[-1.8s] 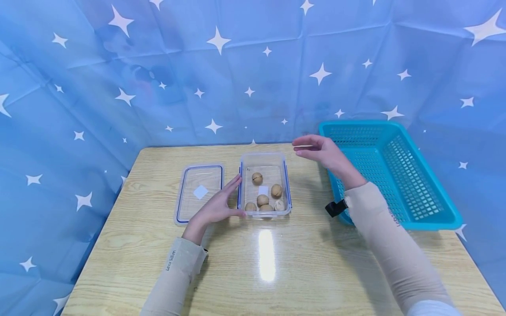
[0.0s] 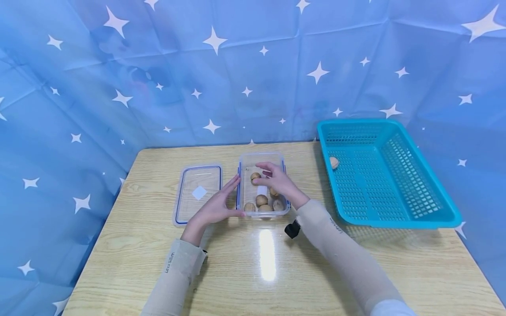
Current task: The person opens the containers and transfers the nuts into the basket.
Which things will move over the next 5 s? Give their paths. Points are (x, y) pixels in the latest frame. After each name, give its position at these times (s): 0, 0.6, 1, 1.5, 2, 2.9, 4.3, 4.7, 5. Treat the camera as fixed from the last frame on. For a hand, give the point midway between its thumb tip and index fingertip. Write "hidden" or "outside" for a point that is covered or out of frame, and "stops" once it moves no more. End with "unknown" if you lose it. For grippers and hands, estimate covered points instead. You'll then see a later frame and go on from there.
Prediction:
brown walnut: (255, 177) (248, 183) (248, 186) (247, 187) (247, 185) (258, 159) (324, 124) (337, 126) (343, 130)
right hand: (261, 172) (254, 181) (254, 185) (253, 188) (253, 185) (264, 159) (331, 123) (344, 126) (351, 129)

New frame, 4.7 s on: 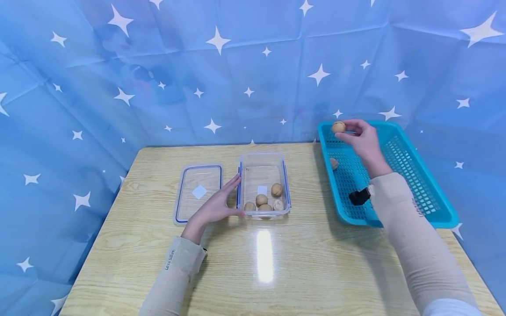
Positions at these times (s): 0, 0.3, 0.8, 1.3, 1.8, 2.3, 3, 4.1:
brown walnut: (338, 127) (344, 131) (349, 139) (349, 149) (348, 160) (346, 165) stops
right hand: (345, 127) (351, 130) (356, 139) (357, 149) (354, 160) (353, 165) (355, 158) (349, 139)

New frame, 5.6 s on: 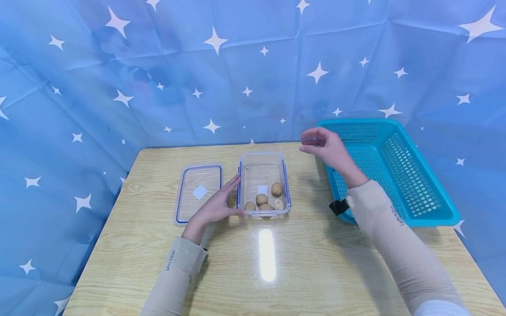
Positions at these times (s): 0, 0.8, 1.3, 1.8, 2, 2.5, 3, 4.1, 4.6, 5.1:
brown walnut: (262, 199) (262, 199) (262, 199) (262, 199) (262, 199) (255, 199) (253, 198) (250, 192) (253, 180) (261, 165)
right hand: (307, 140) (283, 164) (274, 177) (264, 187) (261, 190) (257, 195) (256, 198) (255, 193) (259, 180) (267, 165)

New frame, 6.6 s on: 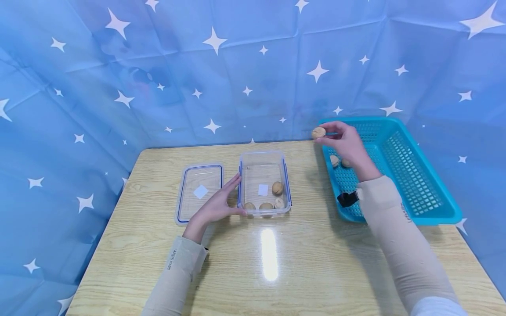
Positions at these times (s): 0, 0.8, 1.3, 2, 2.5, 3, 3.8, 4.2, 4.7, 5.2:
brown walnut: (319, 133) (336, 139) (339, 150) (336, 165) (337, 171) stops
right hand: (325, 132) (343, 137) (346, 148) (342, 165) (341, 170) (343, 166) (345, 156) (343, 151) (336, 145) (325, 146)

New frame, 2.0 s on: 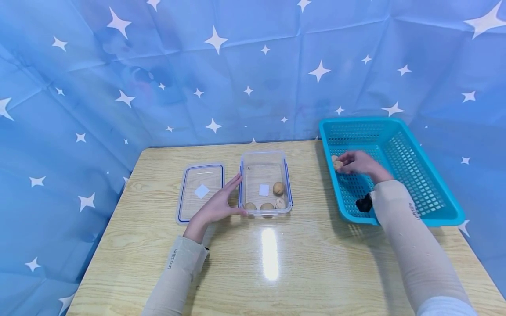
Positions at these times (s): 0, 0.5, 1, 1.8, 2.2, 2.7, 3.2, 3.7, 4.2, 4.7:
right hand: (344, 165) (343, 171) (345, 166) (347, 156) (345, 151) (337, 146) (326, 146) (309, 153) (285, 170) (269, 185)

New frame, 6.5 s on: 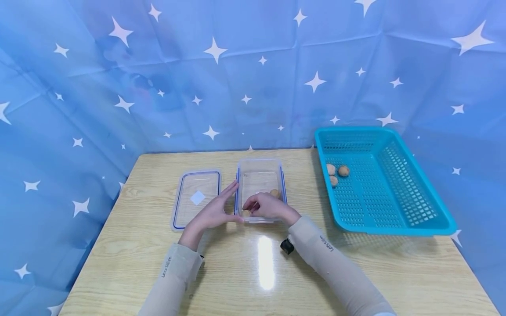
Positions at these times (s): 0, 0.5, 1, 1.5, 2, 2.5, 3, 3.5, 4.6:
brown walnut: (246, 212) (247, 211) (246, 201) (250, 185) (269, 162) (294, 142) (325, 133) (338, 148) (342, 179)
right hand: (253, 213) (254, 213) (251, 201) (257, 184) (277, 161) (302, 140) (334, 131) (346, 146) (350, 179)

